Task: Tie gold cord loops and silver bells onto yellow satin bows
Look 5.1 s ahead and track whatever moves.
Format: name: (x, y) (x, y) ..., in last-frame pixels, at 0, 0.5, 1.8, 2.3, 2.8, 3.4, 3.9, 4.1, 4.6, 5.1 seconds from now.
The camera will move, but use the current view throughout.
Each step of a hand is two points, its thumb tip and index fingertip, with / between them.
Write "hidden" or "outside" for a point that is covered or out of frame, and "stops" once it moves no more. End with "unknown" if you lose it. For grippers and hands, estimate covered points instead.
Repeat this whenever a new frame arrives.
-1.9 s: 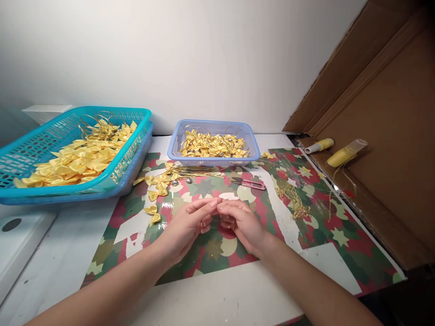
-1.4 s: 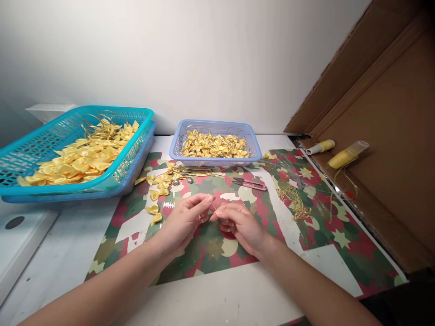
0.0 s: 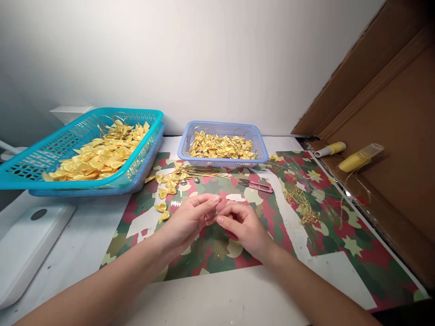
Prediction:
yellow satin bow: (163, 212) (163, 212) (163, 209) (215, 213) (214, 226) (220, 209) stops
gold cord: (217, 215) (224, 215) (222, 245) (229, 236) (225, 242) (227, 233) stops
left hand: (222, 196)/(216, 212) (227, 229)/(224, 243) (172, 213)/(161, 217) (217, 216)/(218, 213) (216, 227)/(216, 224) (201, 241)/(203, 243) (184, 269)/(211, 259) (181, 282)/(214, 264) (183, 284)/(212, 267) (179, 294)/(215, 277)
right hand: (217, 218)/(218, 225) (226, 206)/(220, 215) (220, 222)/(220, 229) (224, 212)/(220, 213) (224, 217)/(216, 223) (229, 207)/(224, 207) stops

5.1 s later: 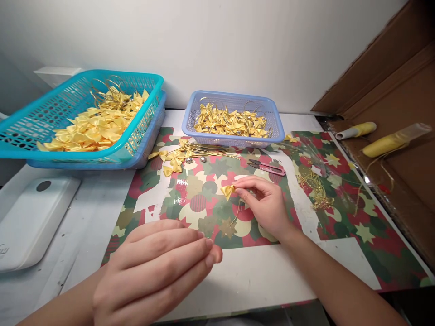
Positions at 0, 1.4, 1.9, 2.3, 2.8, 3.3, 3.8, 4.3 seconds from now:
yellow satin bow: (228, 190) (210, 200) (215, 205) (213, 205) (217, 207) stops
gold cord: (237, 215) (233, 219) (235, 218) (232, 223) stops
left hand: (189, 275)/(229, 264) (215, 198)/(217, 196) (219, 206)/(222, 206) (218, 205)/(218, 194) (220, 208)/(220, 197) (220, 208)/(219, 198) (220, 211)/(222, 203) (222, 210)/(224, 195)
right hand: (237, 189)/(234, 189) (230, 195)/(229, 198) (232, 196)/(231, 198) (228, 204)/(221, 210) (228, 205)/(221, 213) (228, 206)/(220, 213) (223, 207)/(219, 215) (226, 204)/(217, 202)

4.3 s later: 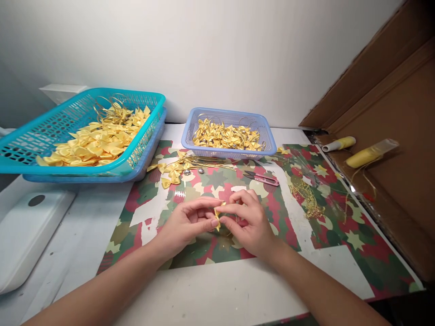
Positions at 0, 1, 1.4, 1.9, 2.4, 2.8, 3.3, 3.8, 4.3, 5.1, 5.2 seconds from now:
yellow satin bow: (217, 218) (216, 233) (219, 221) (217, 213) stops
gold cord: (230, 237) (236, 217) (238, 209) (226, 206) (224, 212) (222, 211) (224, 213) hidden hidden (217, 219) (218, 220)
silver bell: (201, 171) (201, 171) (201, 171) (212, 182) (223, 193) (225, 197) (227, 202) hidden hidden (216, 227) (217, 228)
left hand: (220, 221)/(223, 206) (222, 228)/(229, 216) (218, 221)/(227, 215) (200, 177)/(203, 173) (222, 192)/(221, 190) (225, 196)/(222, 196) (226, 196)/(221, 195) (224, 204)/(222, 210) (226, 205)/(224, 211) (211, 215)/(203, 220) (213, 215)/(206, 221)
right hand: (224, 215)/(216, 213) (222, 218)/(220, 225) (262, 191)/(258, 197) (238, 197)/(236, 199) (227, 203)/(227, 205) (226, 205)/(226, 208) (229, 203)/(236, 200) (224, 211)/(220, 208) (222, 216)/(219, 212) (232, 207)/(232, 222) (231, 209)/(233, 224)

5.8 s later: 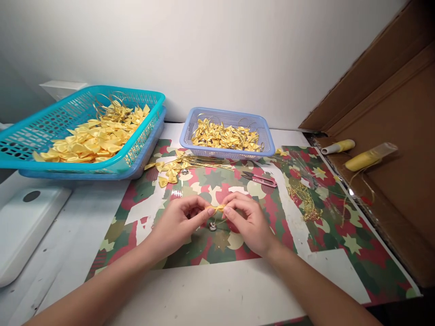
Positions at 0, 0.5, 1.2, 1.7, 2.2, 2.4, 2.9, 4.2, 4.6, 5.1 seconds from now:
yellow satin bow: (218, 209) (218, 209) (218, 212) (220, 211) (216, 213) (220, 215) (223, 215) (222, 223) (229, 228) (224, 231)
gold cord: (215, 217) (217, 217) (216, 219) (218, 221) (218, 219) (218, 220) (231, 205) (233, 206) (228, 202) (216, 192)
silver bell: (213, 226) (214, 225) (214, 226) (216, 227) hidden hidden hidden (221, 230) hidden hidden
left hand: (217, 209)/(212, 219) (218, 214)/(214, 216) (213, 215)/(214, 219) (213, 219)/(216, 228) (210, 217)/(209, 223) (212, 220)/(212, 228) (212, 217)/(213, 227) (221, 224)/(228, 223) (231, 241)/(230, 221) (228, 271)/(235, 221)
right hand: (225, 208)/(225, 223) (224, 213)/(232, 226) (224, 216)/(235, 229) (223, 214)/(224, 228) (214, 225)/(224, 226) (215, 220)/(222, 210) (240, 194)/(238, 200) (249, 175)/(252, 182) (230, 178)/(234, 182) (216, 172)/(215, 173)

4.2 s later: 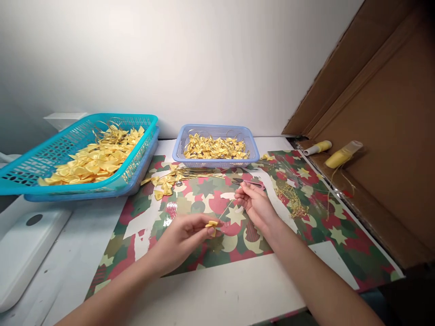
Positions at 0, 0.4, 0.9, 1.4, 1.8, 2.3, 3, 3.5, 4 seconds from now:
yellow satin bow: (212, 225) (222, 231) (217, 233) (210, 236) stops
gold cord: (225, 211) (220, 208) (209, 200) (209, 202) (209, 203) (209, 205) (204, 210) (204, 214) (204, 219)
left hand: (213, 228)/(220, 226) (225, 244)/(224, 226) (223, 273)/(226, 224) (210, 252)/(219, 227) (190, 206)/(191, 187) (198, 202)/(204, 206) (192, 203)/(204, 196) (199, 214)/(211, 208) (200, 215)/(198, 230)
right hand: (237, 181)/(240, 187) (220, 185)/(224, 189) (208, 181)/(207, 182) (209, 175)/(206, 176) (215, 188)/(213, 189) (228, 202)/(222, 205) (194, 223)/(201, 222) (195, 226)/(201, 227) (210, 217)/(211, 219)

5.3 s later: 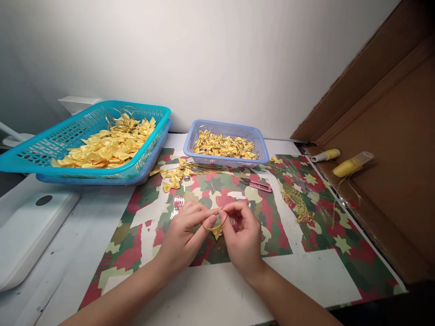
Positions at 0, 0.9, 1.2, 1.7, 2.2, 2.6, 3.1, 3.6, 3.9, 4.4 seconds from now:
yellow satin bow: (217, 232) (217, 232) (217, 232) (217, 232) (217, 232) (217, 232) (217, 232) (217, 232) (224, 226) (223, 222)
gold cord: (215, 225) (214, 233) (217, 230) (217, 231) (217, 232) (217, 231) (215, 232) (221, 230) (221, 218) (221, 212)
left hand: (215, 218)/(226, 214) (217, 220)/(225, 223) (218, 222)/(222, 221) (216, 219)/(218, 228) (215, 220)/(216, 228) (213, 220)/(219, 222) (213, 220)/(215, 226) (218, 230)/(210, 229) (219, 230)/(213, 233) (223, 223)/(217, 228)
right hand: (223, 212)/(223, 215) (219, 220)/(219, 233) (220, 220)/(225, 233) (219, 220)/(225, 233) (221, 220)/(226, 233) (223, 218)/(225, 231) (219, 225)/(222, 230) (225, 222)/(228, 233) (231, 222)/(234, 231) (229, 221)/(233, 232)

